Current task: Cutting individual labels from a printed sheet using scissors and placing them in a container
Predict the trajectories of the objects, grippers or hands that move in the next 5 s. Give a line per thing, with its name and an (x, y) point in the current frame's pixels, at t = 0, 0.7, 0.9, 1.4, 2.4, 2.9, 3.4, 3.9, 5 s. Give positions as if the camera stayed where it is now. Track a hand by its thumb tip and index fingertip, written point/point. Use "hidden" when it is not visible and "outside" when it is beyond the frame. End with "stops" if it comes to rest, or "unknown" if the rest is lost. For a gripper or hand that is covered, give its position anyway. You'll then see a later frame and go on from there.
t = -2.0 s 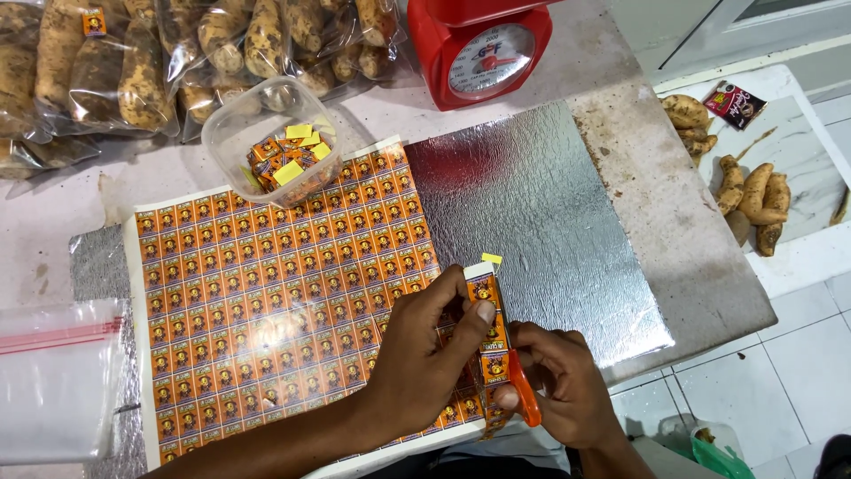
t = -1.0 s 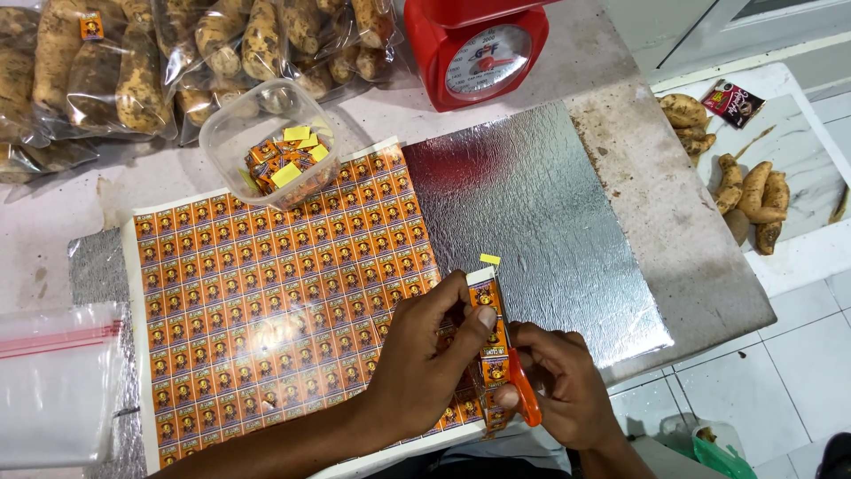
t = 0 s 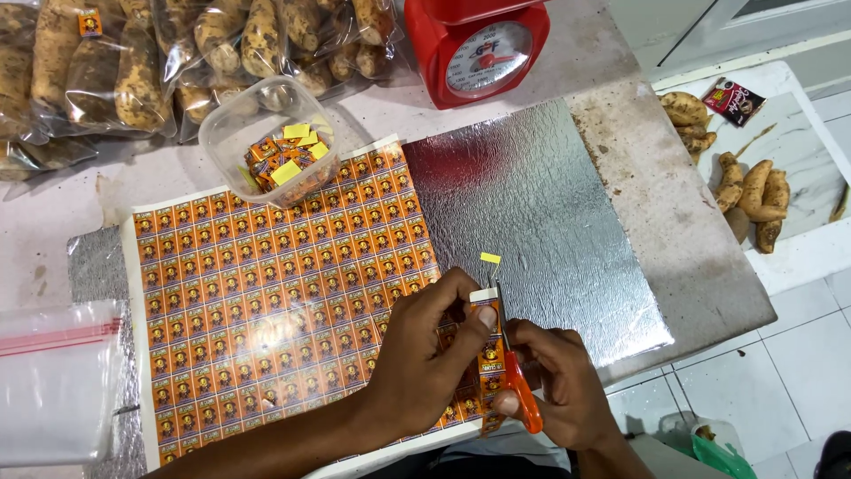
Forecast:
orange-handled scissors: (512, 361) (510, 358) (513, 360) (512, 359) (514, 360) (517, 362) (516, 360) (514, 357) (555, 313)
strip of orange labels: (491, 357) (488, 357) (491, 360) (492, 360) (494, 362) (498, 366) (497, 365) (494, 362) (323, 337)
left hand: (492, 310)/(473, 330) (493, 308)/(472, 331) (495, 314)/(473, 334) (497, 313)/(473, 334) (499, 315)/(478, 338) (503, 319)/(480, 342) (501, 318)/(483, 340) (500, 316)/(480, 339) (390, 201)/(376, 223)
right hand: (495, 400)/(496, 367) (494, 397)/(496, 366) (497, 399)/(506, 371) (495, 396)/(500, 368) (496, 399)/(501, 369) (507, 407)/(504, 367) (502, 402)/(493, 360) (496, 398)/(499, 366) (542, 360)/(529, 313)

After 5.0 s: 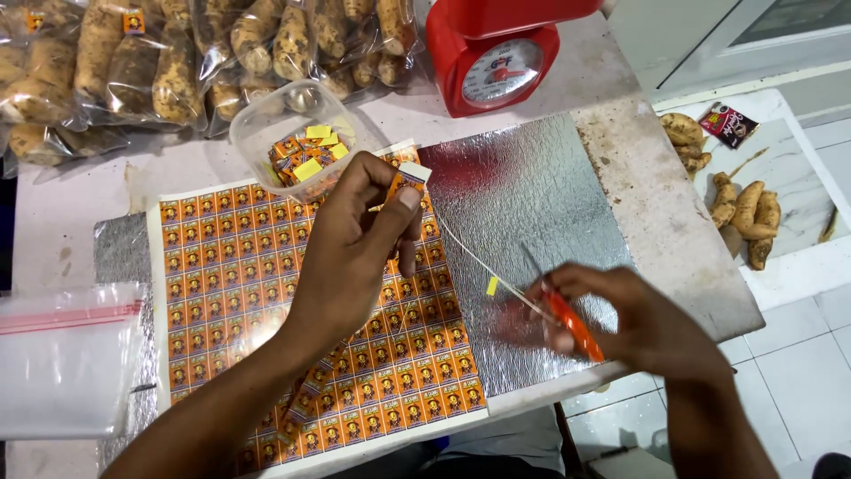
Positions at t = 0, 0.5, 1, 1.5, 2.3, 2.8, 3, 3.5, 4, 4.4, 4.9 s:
orange-handled scissors: (558, 306) (632, 158) (465, 282) (454, 274) (462, 272) (463, 273) (463, 274) (468, 259) (462, 259) stops
strip of orange labels: (348, 313) (359, 259) (359, 327) (425, 324) (444, 324) (444, 324) (441, 327) (357, 290) (308, 248) (310, 255) (311, 258)
left hand: (415, 191)/(401, 212) (416, 197)/(396, 208) (398, 197)/(388, 211) (429, 231)/(416, 236) (438, 241)/(422, 252) (440, 241)/(421, 253) (442, 242)/(422, 254) (436, 218)/(424, 225) (427, 208)/(416, 222) (430, 219)/(417, 226) (433, 225)/(420, 225)
right hand: (545, 349)/(534, 307) (588, 194)/(625, 128) (442, 322)/(440, 265) (440, 310)/(430, 277) (446, 301)/(444, 273) (446, 307)/(446, 275) (446, 305)/(443, 272) (453, 296)/(443, 265) (452, 299)/(445, 267) (449, 302)/(438, 274) (453, 301)/(443, 274)

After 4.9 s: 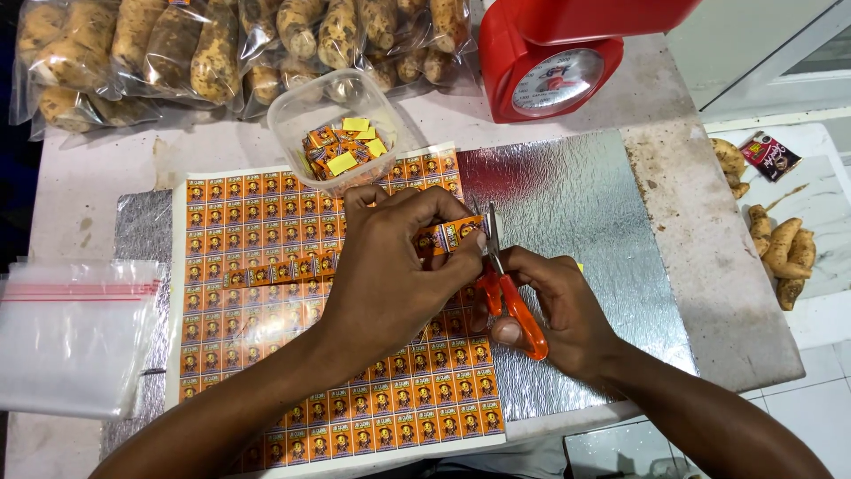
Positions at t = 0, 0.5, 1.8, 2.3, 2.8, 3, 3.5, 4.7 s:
orange-handled scissors: (501, 283) (498, 283) (497, 281) (497, 281) (498, 282) (498, 282) (497, 282) (625, 182)
strip of orange labels: (346, 262) (344, 263) (344, 262) (343, 262) (343, 263) (344, 263) (342, 263) (324, 236)
left hand: (478, 240)/(464, 238) (479, 239)/(465, 243) (473, 240)/(462, 243) (473, 239)/(462, 245) (474, 240)/(463, 243) (473, 238)/(465, 244) (472, 240)/(461, 246) (428, 201)/(424, 205)
right hand: (492, 324)/(478, 290) (487, 326)/(475, 288) (483, 323)/(485, 297) (483, 325)/(486, 300) (480, 324)/(485, 301) (480, 324)/(483, 299) (477, 322)/(482, 300) (593, 214)/(589, 188)

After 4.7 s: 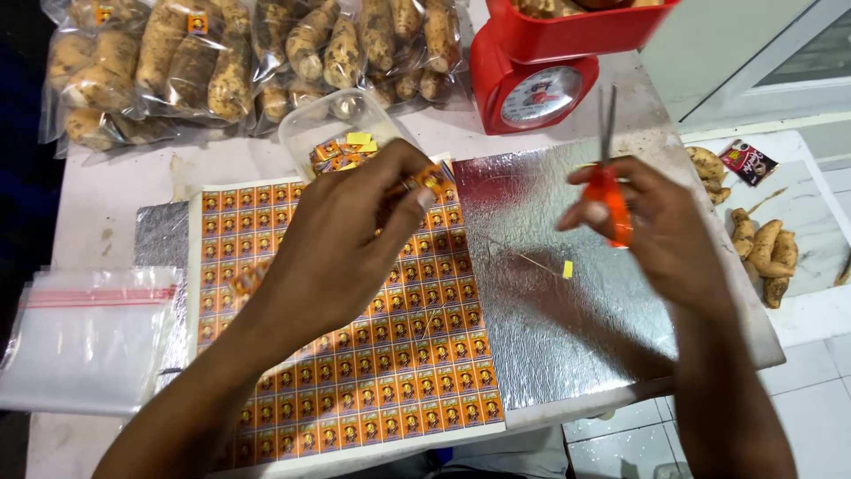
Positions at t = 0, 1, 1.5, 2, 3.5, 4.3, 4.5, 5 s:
orange-handled scissors: (605, 180) (578, 255) (530, 233) (538, 208) (542, 185) (515, 268) (509, 259) (481, 284)
strip of orange labels: (339, 229) (264, 253) (237, 259) stops
thin paper trimming with yellow tab: hidden (532, 220) (512, 170) (521, 159) (549, 145) stops
left hand: (431, 195)/(427, 199) (370, 247)/(399, 249) (350, 336)/(433, 320) (426, 307)/(445, 308) (442, 333)/(444, 302) (433, 281)/(442, 251) (441, 305)/(441, 259) (445, 310)/(457, 278)
right hand: (578, 209)/(574, 186) (604, 284)/(554, 227) (537, 272)/(501, 217) (533, 240)/(513, 192) (525, 215)/(526, 169) (536, 293)/(487, 249) (525, 281)/(484, 242) (494, 332)/(450, 272)

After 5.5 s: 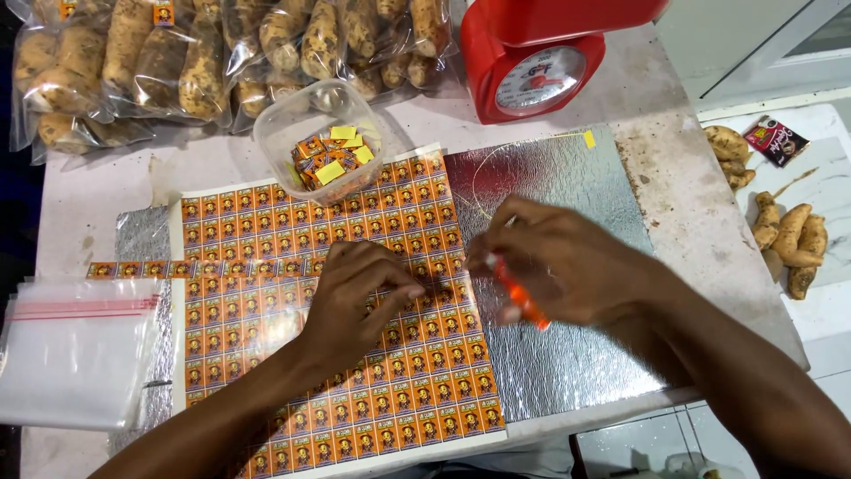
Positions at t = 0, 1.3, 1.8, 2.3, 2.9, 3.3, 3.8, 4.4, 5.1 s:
orange-handled scissors: (505, 277) (521, 255) (524, 238) (534, 215) (546, 188) (533, 184) (519, 244) (502, 256) (503, 219)
left hand: (424, 292)/(415, 291) (411, 275)/(430, 260) (431, 296)/(425, 299) (437, 317)/(451, 280) (441, 319)/(452, 283) (347, 260)/(349, 262) (323, 301)/(321, 259) (299, 285)/(296, 262) (285, 293)/(289, 267)
right hand: (497, 323)/(468, 258) (510, 285)/(486, 240) (509, 271)/(491, 220) (523, 244)/(511, 197) (537, 222)/(522, 185) (534, 210)/(527, 162) (507, 276)/(495, 231) (492, 281)/(471, 232) (495, 258)/(488, 199)

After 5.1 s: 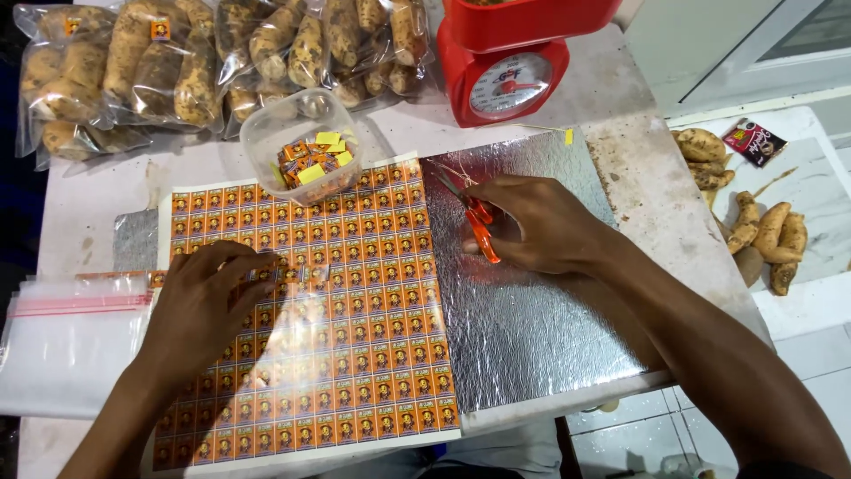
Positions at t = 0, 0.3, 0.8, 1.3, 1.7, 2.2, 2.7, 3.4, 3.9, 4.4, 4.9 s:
orange-handled scissors: (473, 213) (473, 211) (474, 211) (472, 210) (487, 203) (481, 188) (500, 170) (426, 221) (443, 361) (423, 360) (428, 361)
strip of orange labels: (206, 277) (202, 277) (205, 280) (220, 233) (250, 293) (266, 340) (307, 296) (258, 322) (253, 338) stops
clear plastic container of cut labels: (302, 146) (302, 146) (302, 146) (301, 146) (364, 215) (388, 260) stops
left hand: (271, 286)/(274, 263) (272, 285)/(267, 280) (274, 282)/(268, 276) (284, 218)/(292, 186) (331, 293)/(344, 270) (343, 355)/(363, 331) (368, 272)/(373, 263) (361, 280)/(368, 272) (364, 294)/(363, 302) (378, 307)/(371, 312) (383, 308)/(368, 317)
right hand: (466, 249)/(460, 195) (467, 246)/(461, 195) (467, 247)/(464, 195) (472, 240)/(460, 191) (484, 224)/(470, 180) (468, 228)/(477, 164) (480, 196)/(486, 154) (403, 263)/(406, 215) (426, 404)/(421, 356) (404, 402)/(405, 359) (411, 397)/(416, 366)

